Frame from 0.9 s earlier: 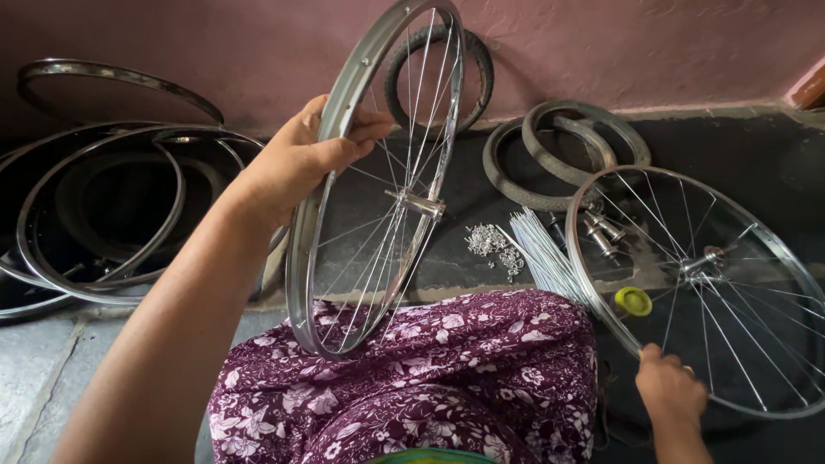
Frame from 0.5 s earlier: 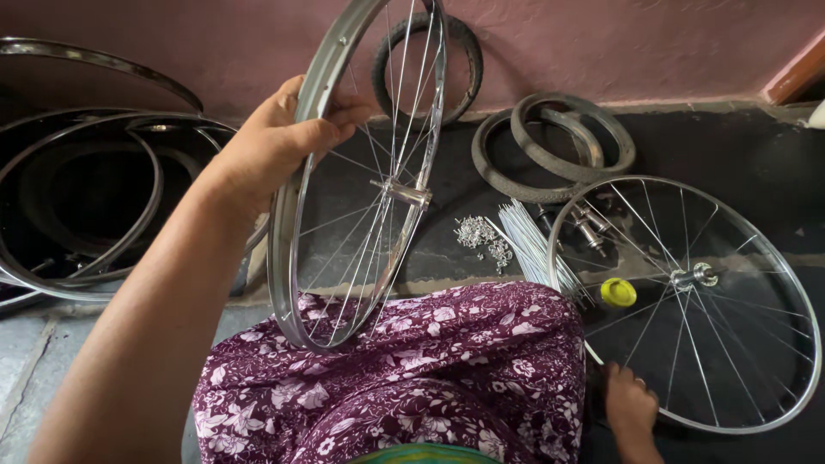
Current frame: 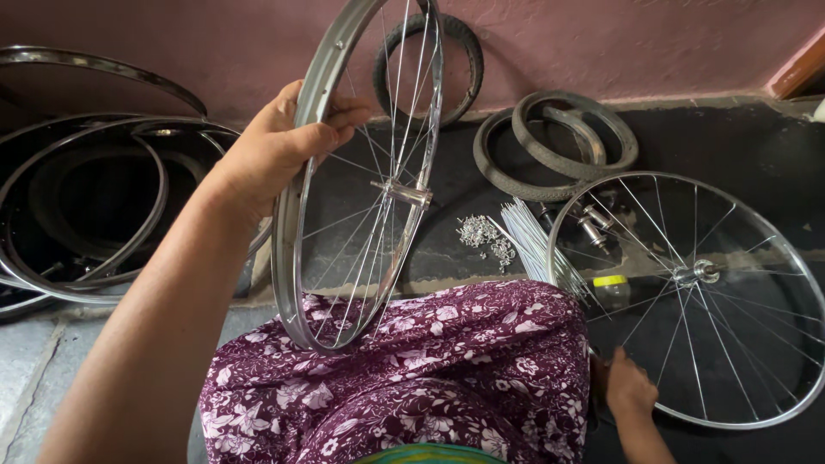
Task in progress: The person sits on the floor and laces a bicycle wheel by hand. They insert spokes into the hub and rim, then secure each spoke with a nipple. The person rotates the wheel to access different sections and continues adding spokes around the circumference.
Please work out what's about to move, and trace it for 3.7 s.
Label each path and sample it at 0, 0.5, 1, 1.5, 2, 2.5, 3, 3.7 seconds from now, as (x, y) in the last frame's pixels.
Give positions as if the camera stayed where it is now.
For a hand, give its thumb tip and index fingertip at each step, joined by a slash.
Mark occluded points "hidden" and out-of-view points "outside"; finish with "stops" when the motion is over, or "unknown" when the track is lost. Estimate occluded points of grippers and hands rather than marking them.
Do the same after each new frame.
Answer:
partly laced silver bicycle wheel: (361, 174) (372, 172) (377, 178) (369, 175) (366, 178) (362, 178) (388, 171) (388, 179)
left hand: (329, 137)/(354, 93) (357, 140)/(363, 94) (379, 127)/(375, 91) (380, 169)/(371, 130) (380, 202)/(370, 163) (366, 177)/(386, 153) (424, 173)/(426, 180) (397, 175)/(402, 174)
right hand: (613, 357)/(617, 344) (587, 312)/(596, 299) (422, 298)/(420, 260) (376, 326)/(356, 317) (383, 331)/(369, 336) (412, 329)/(398, 340) (432, 323)/(412, 330) (436, 326)/(418, 338)

